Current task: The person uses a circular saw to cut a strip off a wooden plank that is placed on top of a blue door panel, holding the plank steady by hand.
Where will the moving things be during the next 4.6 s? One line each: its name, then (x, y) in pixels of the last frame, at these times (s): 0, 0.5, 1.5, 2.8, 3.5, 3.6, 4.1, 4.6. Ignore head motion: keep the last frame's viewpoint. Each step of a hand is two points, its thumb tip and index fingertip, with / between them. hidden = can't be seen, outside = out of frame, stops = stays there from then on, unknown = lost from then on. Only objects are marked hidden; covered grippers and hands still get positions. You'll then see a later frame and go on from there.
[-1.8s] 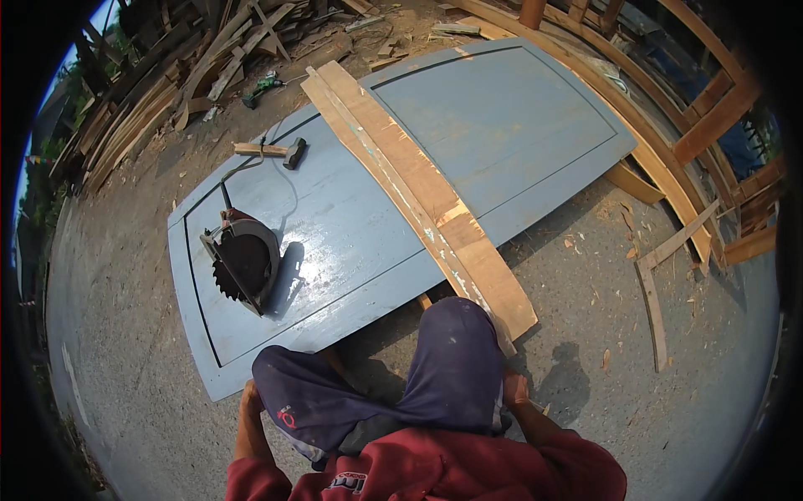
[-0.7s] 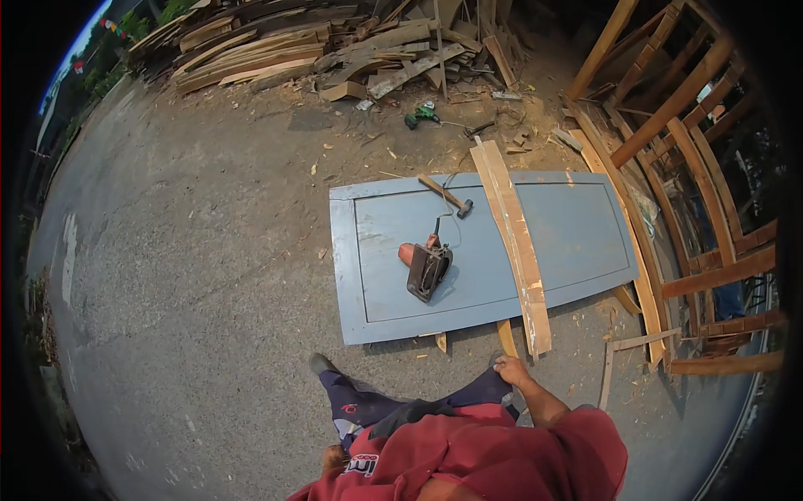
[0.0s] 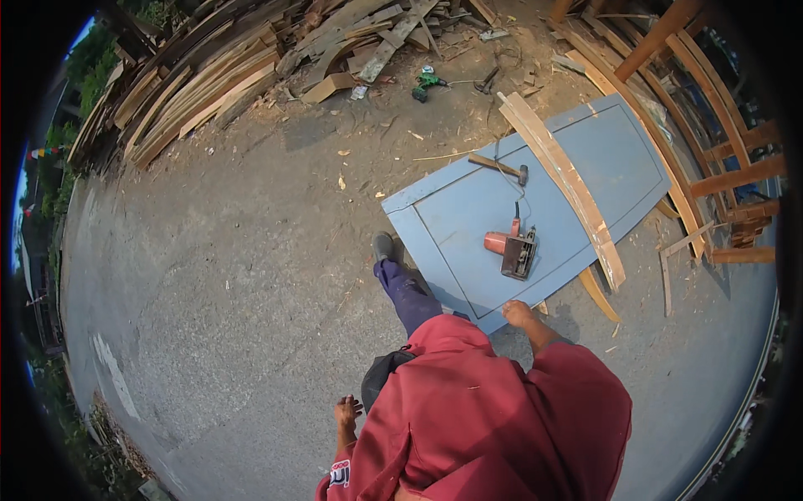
blue door panel: (546, 207) (546, 207) (546, 207) (554, 157) (553, 156) (552, 155) (562, 218) (562, 218)
left hand: (350, 393)/(352, 394) (277, 177)/(278, 185) (502, 21)/(499, 23) (532, 112)/(536, 119) (517, 108)/(518, 114) (515, 107)/(515, 113) (530, 103)/(529, 107) (576, 88)/(578, 91)
right hand: (501, 311)/(504, 309) (424, 125)/(425, 123) (464, 137)/(463, 140) (492, 148)/(489, 153) (488, 149)/(486, 150) (488, 149)/(486, 150) (481, 132)/(474, 131) (432, 43)/(433, 43)

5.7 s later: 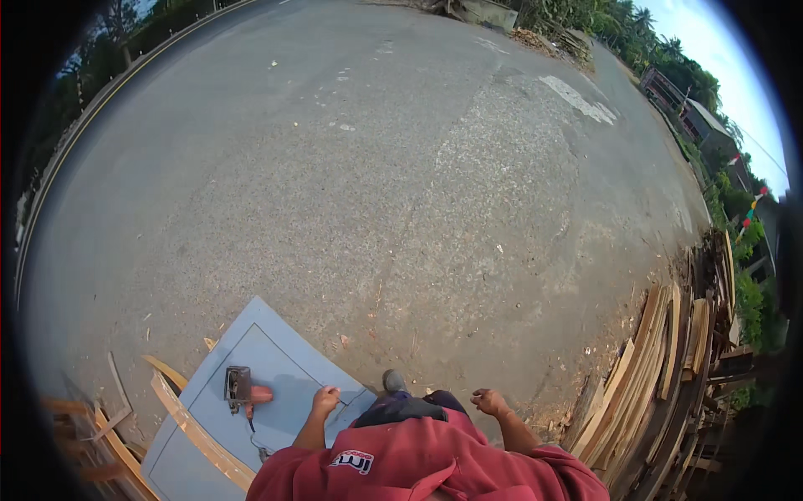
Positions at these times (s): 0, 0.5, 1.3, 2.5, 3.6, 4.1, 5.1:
left hand: (337, 399)/(337, 401) (318, 352)/(313, 356) (240, 261)/(245, 267) (157, 324)/(163, 319) (218, 455)/(224, 449) (223, 456)/(226, 451) (226, 484)/(244, 488)
right hand: (470, 404)/(472, 401) (442, 294)/(441, 293) (296, 181)/(299, 184) (121, 312)/(124, 316) (168, 412)/(168, 420) (170, 408)/(169, 416) (187, 422)/(185, 440)

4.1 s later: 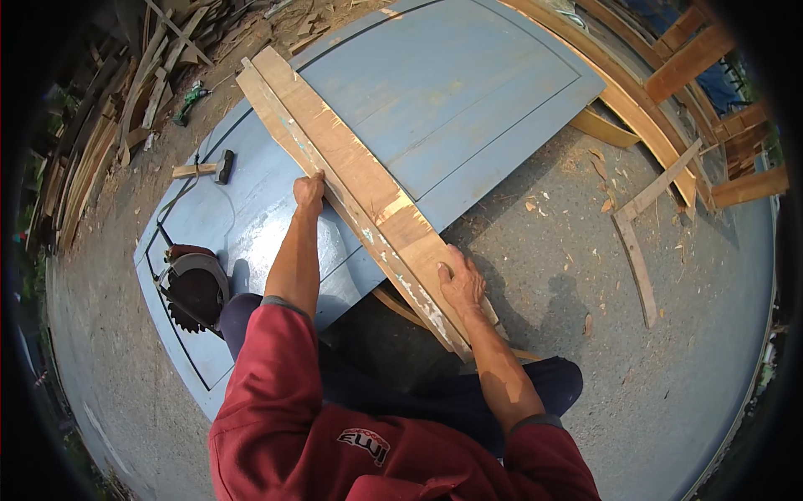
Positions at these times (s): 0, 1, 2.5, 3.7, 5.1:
wooden plank with guide strip: (364, 198) (353, 180) (351, 196) (338, 196) (347, 187)
left hand: (320, 169)/(318, 181) (328, 110)/(288, 113) (321, 116)/(294, 113) (312, 110)/(290, 112) (320, 116)/(302, 117)
right hand: (439, 266)/(450, 244) (365, 238)/(391, 189) (366, 228)/(390, 190) (371, 207)/(381, 193) (361, 235)/(387, 192)

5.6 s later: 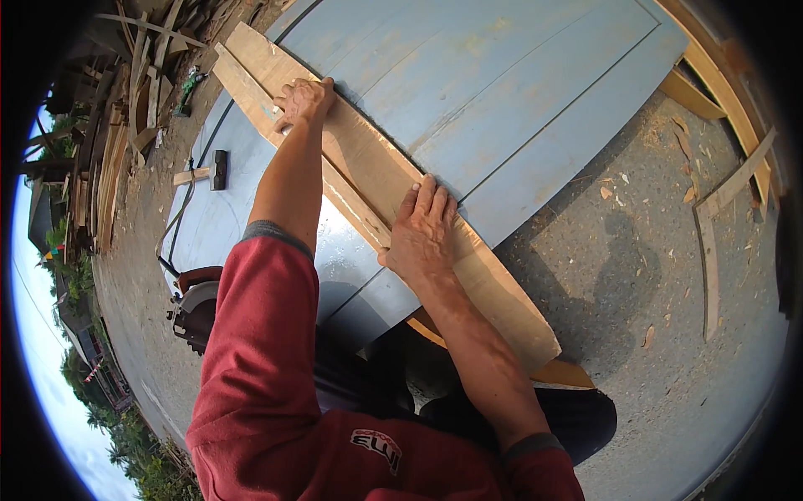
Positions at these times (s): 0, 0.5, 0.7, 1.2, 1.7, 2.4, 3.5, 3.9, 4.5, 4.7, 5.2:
wooden plank with guide strip: (366, 178) (368, 174) (366, 175) (370, 178) (367, 180) (375, 174) (378, 184) (416, 229) (436, 230) (367, 174) (369, 191)
right hand: (388, 250)/(421, 188) (389, 255)/(421, 188) (389, 256)/(421, 189) (392, 241)/(418, 188) (392, 241)/(411, 188) (390, 249)/(413, 181) (398, 244)/(414, 185) (376, 215)/(396, 179) (359, 223)/(402, 168) (340, 215)/(379, 154) (377, 224)/(400, 175)

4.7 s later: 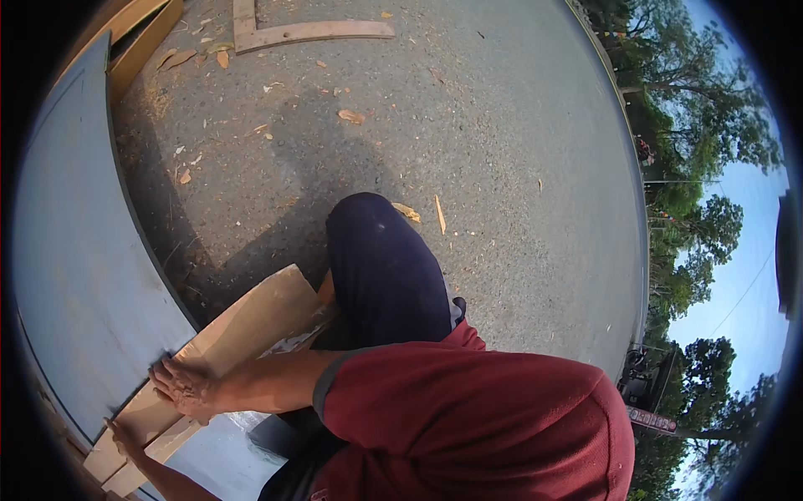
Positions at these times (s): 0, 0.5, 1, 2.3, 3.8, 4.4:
wooden plank with guide strip: (188, 382) (190, 393) (178, 385) (146, 443) stops
red circular saw: outside outside outside outside outside (302, 367)
saw power cord: outside outside outside outside (200, 468) outside
left hand: (104, 401)/(111, 399) (172, 401)/(141, 407) (169, 387)/(135, 395) outside/(415, 494) outside/(182, 492) outside
right hand: (202, 424)/(157, 386) (205, 401)/(168, 377) (231, 429)/(197, 418) outside (341, 463)/(276, 431) (377, 335)/(336, 282)

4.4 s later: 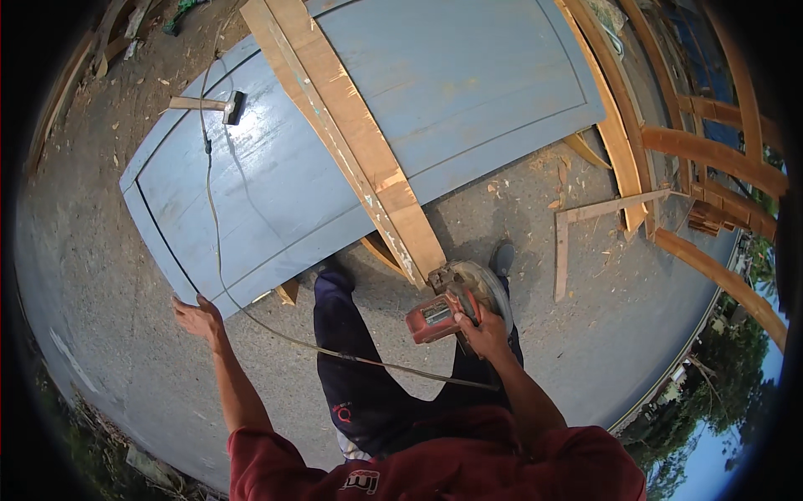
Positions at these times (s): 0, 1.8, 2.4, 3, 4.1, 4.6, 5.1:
wooden plank with guide strip: (349, 135) (367, 170) (364, 169) hidden (339, 146) (355, 166) (360, 168)
red circular saw: (462, 304) (428, 249) (423, 252) (421, 256) (433, 260) (430, 260) (427, 254)
saw power cord: (232, 298) (300, 205) stops
left hand: (198, 297)/(174, 298) (351, 193)/(341, 151) (349, 193)/(338, 151) unknown
right hand: (458, 323)/(469, 303) (424, 290)/(431, 269) (416, 295)/(423, 275) (416, 296)/(424, 281) (408, 294)/(420, 279) (414, 300)/(426, 278) (412, 300)/(425, 274)

